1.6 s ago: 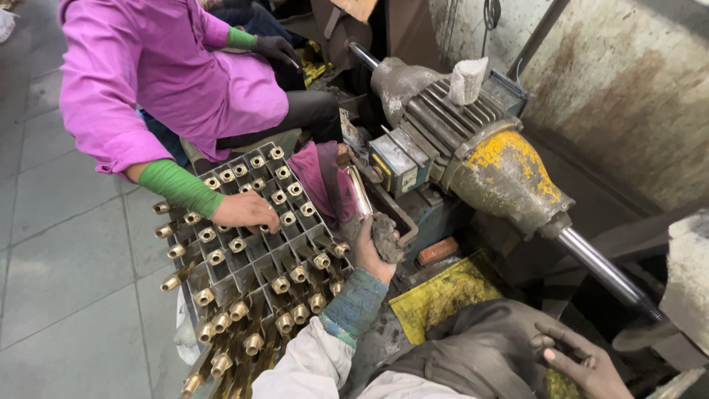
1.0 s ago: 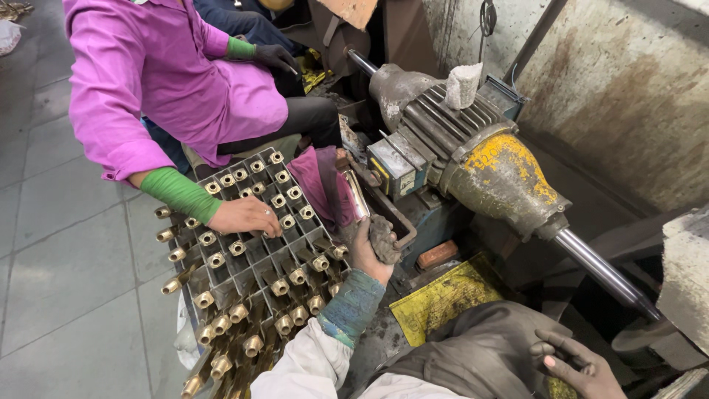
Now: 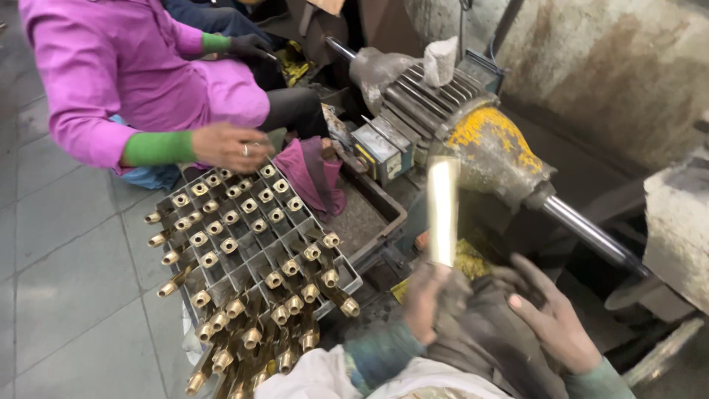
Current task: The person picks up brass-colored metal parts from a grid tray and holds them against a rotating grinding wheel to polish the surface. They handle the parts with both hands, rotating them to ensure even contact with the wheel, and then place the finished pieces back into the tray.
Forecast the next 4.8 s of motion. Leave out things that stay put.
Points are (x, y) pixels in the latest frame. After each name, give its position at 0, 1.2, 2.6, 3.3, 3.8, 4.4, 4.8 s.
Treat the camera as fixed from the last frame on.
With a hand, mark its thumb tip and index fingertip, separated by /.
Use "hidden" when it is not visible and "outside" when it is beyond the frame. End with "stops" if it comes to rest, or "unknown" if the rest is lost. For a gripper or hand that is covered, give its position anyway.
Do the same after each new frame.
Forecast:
long brass handle: (443, 216) outside (606, 396) (598, 365) (586, 346) (576, 349) (579, 347)
dirty gray rag: (452, 297) (616, 382) (589, 360) (564, 346) (565, 336) (556, 339) (557, 340)
left hand: (441, 270)/(452, 263) (640, 379)/(651, 390) (613, 352)/(627, 361) (592, 337)/(601, 346) (586, 318)/(592, 330) (575, 320)/(583, 330) (574, 319)/(582, 329)
right hand: (512, 300)/(515, 262) outside outside/(580, 393) (606, 375)/(597, 347) (592, 341)/(593, 328) (589, 337)/(581, 330) (596, 335)/(591, 327)

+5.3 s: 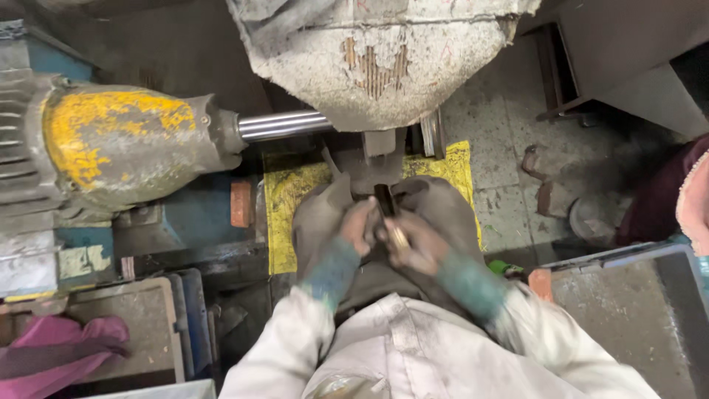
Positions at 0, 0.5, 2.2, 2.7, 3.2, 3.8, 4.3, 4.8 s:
long brass handle: (391, 218) (425, 290) (186, 352) (129, 362) (126, 359) (131, 349) (179, 340) (260, 311)
dirty gray rag: (373, 226) (396, 290) (286, 288) (220, 361) hidden hidden hidden hidden
left hand: (374, 200)/(383, 205) (401, 271)/(420, 238) (333, 238)/(347, 230) outside unknown
right hand: (392, 220)/(383, 216) (429, 364)/(409, 273) (215, 397)/(176, 343) (152, 389)/(137, 355) (150, 389)/(132, 358) (158, 379)/(140, 348) (216, 376)/(171, 322) (293, 344)/(255, 293)

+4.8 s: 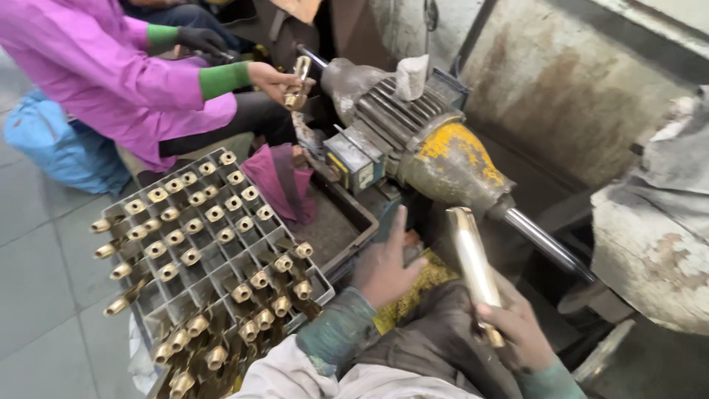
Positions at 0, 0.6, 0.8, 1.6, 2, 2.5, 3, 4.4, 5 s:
long brass handle: (475, 272) (554, 292) (544, 301) (313, 187) (272, 200) (265, 200) (419, 266) (447, 278) (388, 224)
dirty gray rag: hidden (471, 347) (472, 347) (270, 221) (236, 236) (231, 236) (366, 295) (395, 305) (344, 265)
left hand: (421, 263)/(396, 208) (493, 343)/(495, 314) (485, 326)/(484, 302) (263, 184)/(282, 190) (224, 203)/(239, 207) (220, 202)/(236, 209) (363, 252)/(375, 253) (394, 263)/(409, 267) (327, 230)/(344, 231)
right hand: (482, 305)/(472, 264) (503, 313)/(540, 281) (491, 315)/(530, 280) (512, 357)/(511, 341) (517, 344)/(520, 329) (509, 350)/(512, 337) (446, 344)/(482, 288) (459, 319)/(493, 280) (472, 348)/(480, 333)

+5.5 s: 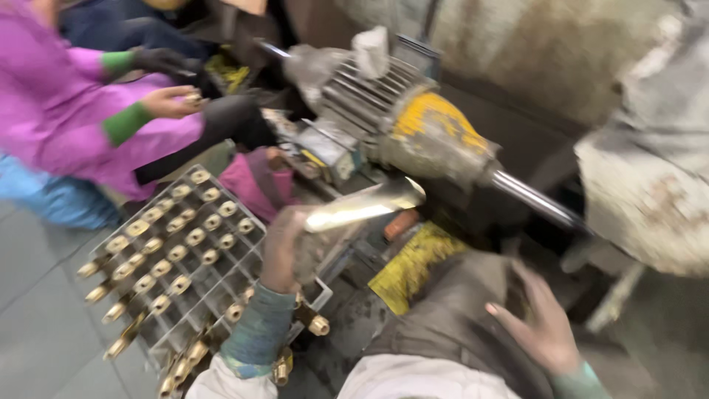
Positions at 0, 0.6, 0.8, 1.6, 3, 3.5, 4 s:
long brass handle: (357, 207) (606, 362) (601, 358) (602, 299) (592, 302) stops
dirty gray rag: (309, 255) (477, 281) (527, 296) (544, 289) (542, 286) stops
left hand: (301, 217)/(317, 213) (477, 293)/(476, 276) (526, 284)/(539, 278) (552, 272)/(558, 285) (550, 270)/(552, 274) (550, 273)/(552, 274) (557, 273)/(563, 280)
right hand: (491, 310)/(516, 266) (584, 393)/(624, 379) (589, 391)/(628, 368) (619, 314)/(630, 295) (600, 310)/(612, 304) (600, 307)/(605, 313) (601, 318)/(615, 315)

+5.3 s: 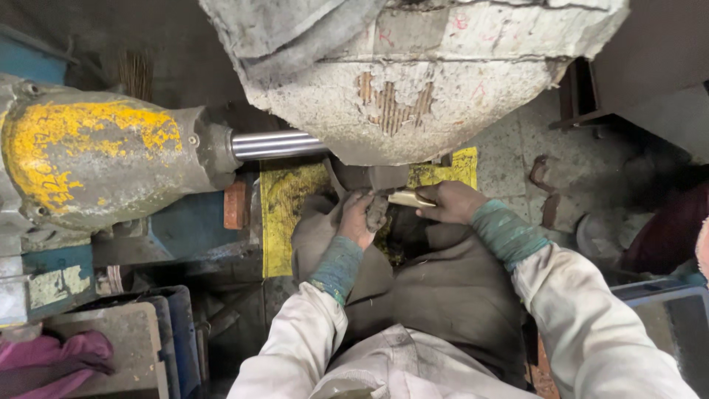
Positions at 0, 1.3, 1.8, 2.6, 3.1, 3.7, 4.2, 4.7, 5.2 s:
long brass handle: (412, 199) outside outside outside outside outside stops
dirty gray rag: (377, 211) hidden hidden (365, 321) (377, 307) hidden hidden hidden hidden
left hand: (370, 193)/(373, 193) outside outside outside outside outside outside outside outside
right hand: (420, 212)/(418, 195) (353, 396)/(334, 398) outside (345, 331)/(335, 312) (359, 316)/(351, 297) (393, 239)/(393, 225) (398, 249)/(397, 236) (401, 246)/(400, 234) (389, 253)/(389, 238)

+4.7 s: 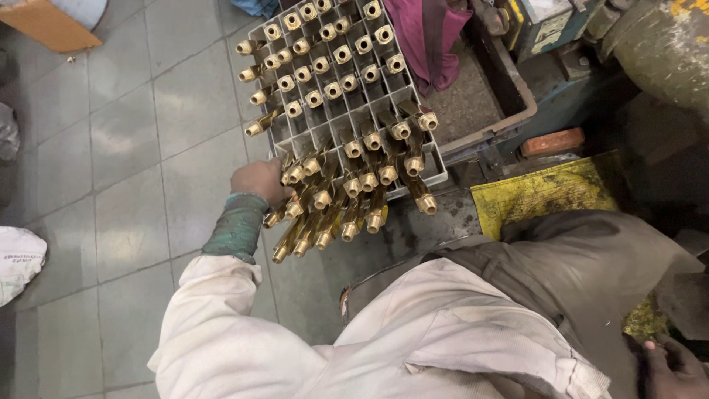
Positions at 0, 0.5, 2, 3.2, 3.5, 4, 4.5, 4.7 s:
long brass handle: (282, 175) (259, 157) outside outside outside outside stops
dirty gray rag: hidden hidden outside (653, 309) (645, 307) (651, 307) stops
left hand: (290, 192)/(275, 174) (244, 158)/(240, 152) outside (681, 299)/(681, 307) (669, 298)/(671, 302) (677, 297)/(675, 303) (687, 297)/(682, 303) (685, 296)/(683, 303)
right hand: (648, 333)/(662, 331) (648, 320)/(664, 319) outside outside outside outside outside outside

